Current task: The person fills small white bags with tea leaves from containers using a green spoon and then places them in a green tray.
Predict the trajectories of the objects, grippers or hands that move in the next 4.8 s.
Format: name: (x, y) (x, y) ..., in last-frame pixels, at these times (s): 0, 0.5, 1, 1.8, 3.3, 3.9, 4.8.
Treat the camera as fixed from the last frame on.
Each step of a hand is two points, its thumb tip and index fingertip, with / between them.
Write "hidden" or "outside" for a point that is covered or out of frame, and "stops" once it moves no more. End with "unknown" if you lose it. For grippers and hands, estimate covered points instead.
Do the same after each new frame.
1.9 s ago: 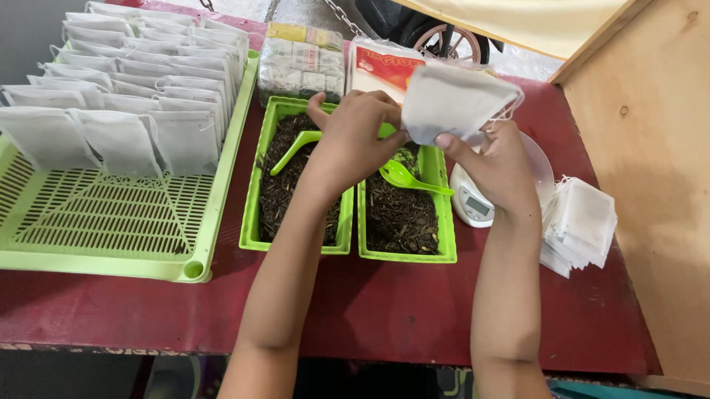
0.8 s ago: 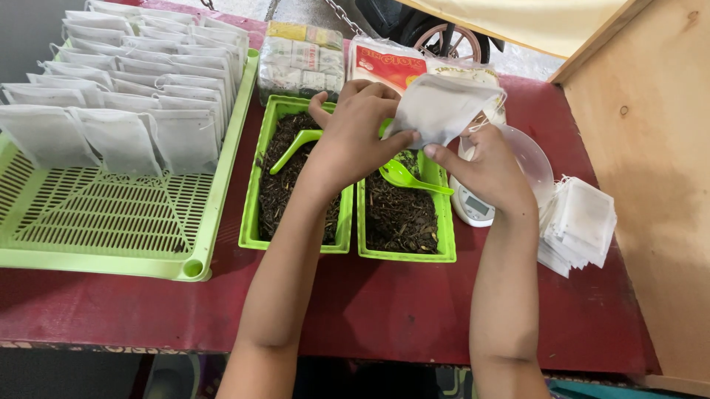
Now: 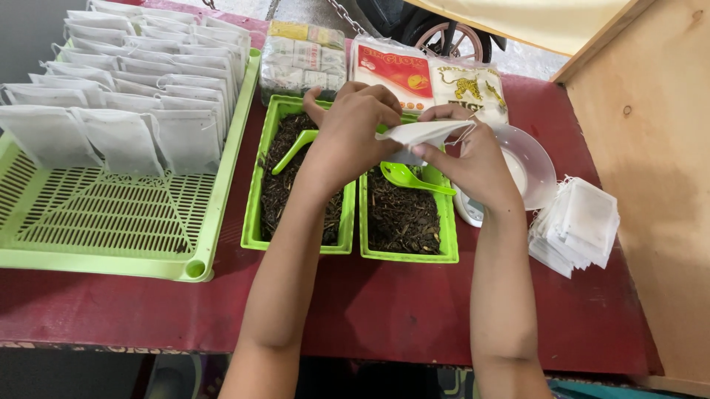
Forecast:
white drawstring tea bag: (423, 136) (436, 138) (420, 144) (414, 158) (415, 131) (404, 127) (410, 132)
green plastic spoon: (413, 180) (413, 180) (413, 180) (413, 180) (413, 180) (411, 178) (401, 165)
left hand: (400, 145)/(405, 136) (422, 142)/(412, 115) (405, 119)/(405, 116) (420, 144)/(417, 136) (399, 154)/(390, 137) (385, 152)/(380, 129) (382, 152)/(387, 125)
right hand: (416, 148)/(421, 117) (427, 135)/(443, 127) (451, 123)/(425, 108) (420, 138)/(434, 134) (452, 129)/(449, 98) (430, 194)/(436, 188) (420, 142)/(425, 127)

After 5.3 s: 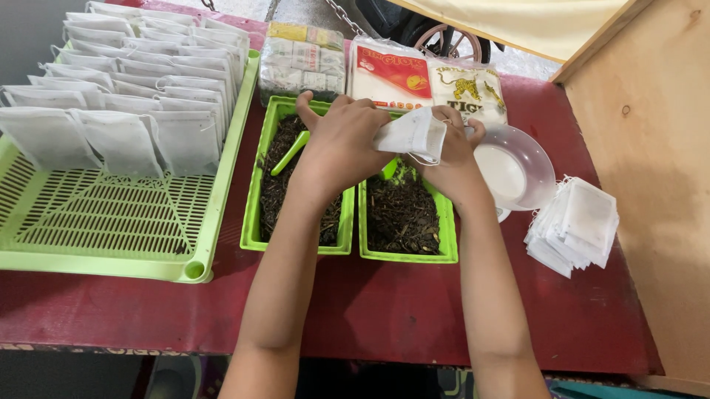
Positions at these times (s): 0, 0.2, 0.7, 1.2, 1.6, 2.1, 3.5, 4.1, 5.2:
white drawstring tea bag: (410, 134) (411, 137) (397, 148) (388, 151) (391, 153) (391, 154) (393, 151) stops
green plastic spoon: (392, 167) (392, 172) (437, 155) (432, 153) (428, 147) (433, 155) (452, 128) (478, 108) (405, 167)
left hand: (383, 155)/(388, 131) (387, 156)/(390, 131) (373, 162)/(370, 148) (361, 160)/(354, 157) (360, 159)/(358, 158) (360, 159)/(358, 158) (387, 171)/(370, 160) (375, 168)/(352, 168) (375, 166)/(360, 160)
right hand: (405, 149)/(410, 126) (401, 165)/(409, 136) (451, 134)/(455, 142) (441, 144)/(445, 149) (423, 145)/(428, 144) (441, 138)/(447, 153) (476, 137)/(475, 122) (522, 115)/(513, 106) (414, 158)/(414, 155)

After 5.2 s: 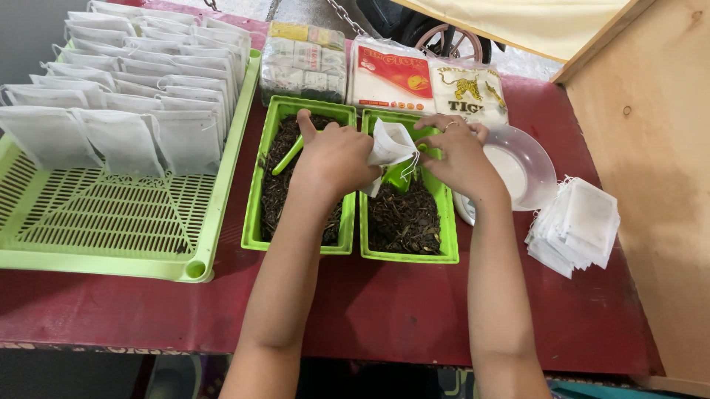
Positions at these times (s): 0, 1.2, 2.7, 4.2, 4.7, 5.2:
white drawstring tea bag: (388, 150) (395, 156) (391, 150) (443, 113) (436, 87) (448, 84)
green plastic spoon: (406, 167) (453, 124) (408, 204) stops
left hand: (376, 166)/(361, 160) (386, 177)/(362, 174) (380, 170)/(363, 160) (421, 168)/(410, 148) (417, 141)/(400, 134) (410, 139)/(400, 141)
right hand: (415, 158)/(415, 155) (493, 121)/(478, 114) (451, 194)/(443, 186) (485, 109)/(481, 105) (424, 144)/(428, 116) (433, 131)/(439, 109)

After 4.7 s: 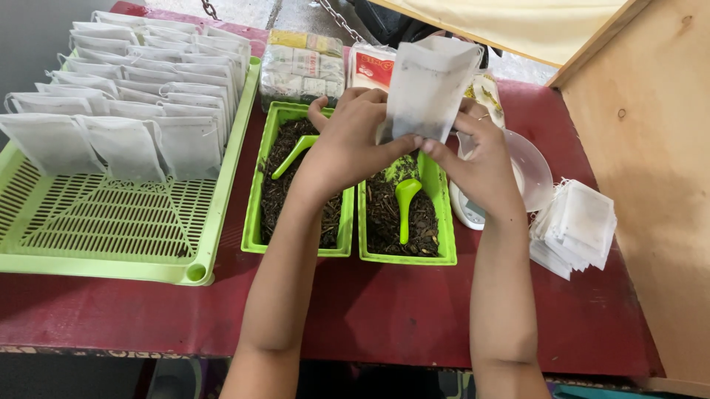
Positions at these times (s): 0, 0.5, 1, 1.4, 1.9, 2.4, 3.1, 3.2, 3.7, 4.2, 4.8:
white drawstring tea bag: (429, 91) (441, 88) (440, 117) (449, 113) (452, 118) (445, 106) (441, 103) (441, 108) (452, 120) stops
left hand: (412, 143)/(395, 137) (406, 142)/(396, 144) (412, 160)/(407, 139) (421, 162)/(403, 150) (415, 162)/(405, 139) (415, 138)/(401, 140) (416, 142)/(403, 136) (412, 149)/(402, 140) (422, 172)/(417, 148) (421, 163)/(413, 154) (417, 132)/(418, 133)
right hand: (419, 146)/(423, 119) (428, 134)/(434, 112) (421, 147)/(421, 113) (429, 132)/(432, 98) (432, 138)/(441, 105) (426, 149)/(426, 129) (422, 157)/(421, 135) (423, 153)/(424, 126) (435, 137)/(456, 93) (420, 138)/(435, 107) (422, 134)/(434, 103)

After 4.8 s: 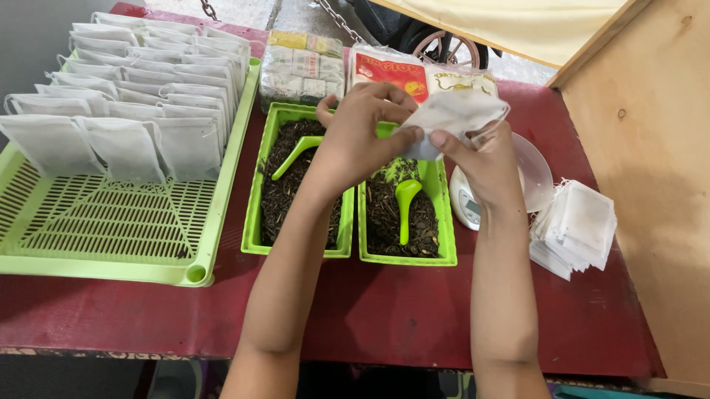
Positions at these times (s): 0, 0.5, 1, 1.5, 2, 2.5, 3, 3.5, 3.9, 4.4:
white drawstring tea bag: (449, 120) (428, 120) (409, 126) (399, 124) (401, 120) (473, 118) (520, 136) (515, 141) stops
left hand: (417, 133)/(419, 134) (398, 133)/(393, 134) (381, 135)/(380, 138) (362, 127)/(369, 130) (367, 120)/(372, 120) (443, 112)/(444, 118) (495, 124)/(494, 129) (491, 135)/(492, 127) (470, 112)/(471, 108) (485, 116)/(480, 109)
right hand: (423, 136)/(435, 104) (417, 127)/(418, 116) (415, 138)/(420, 145) (418, 130)/(415, 134) (418, 126)/(422, 124) (490, 126)/(492, 126) (548, 143)/(551, 145) (540, 149)/(541, 149) (557, 159)/(558, 154) (555, 155)/(556, 148)

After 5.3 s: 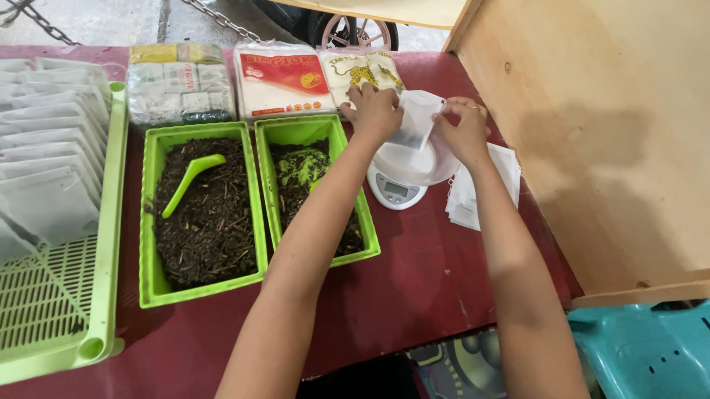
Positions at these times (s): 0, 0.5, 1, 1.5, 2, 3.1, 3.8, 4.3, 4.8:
white drawstring tea bag: (415, 119) (392, 101) (183, 113) outside outside outside hidden hidden hidden
white drawstring tea bag: (503, 177) (503, 177) (503, 177) (503, 177) (503, 177) (503, 177) (503, 177) (481, 175) (470, 160)
left hand: (400, 110)/(396, 107) (365, 93)/(365, 92) (145, 93)/(142, 96) outside outside (106, 117)/(98, 87) (426, 125)/(431, 121) (467, 165)/(466, 154) (463, 146)/(461, 138)
right hand: (437, 119)/(439, 116) (419, 96)/(421, 96) (214, 102)/(217, 99) outside outside (165, 124)/(153, 113) (455, 121)/(446, 116) (484, 165)/(486, 158) (484, 141)/(485, 138)

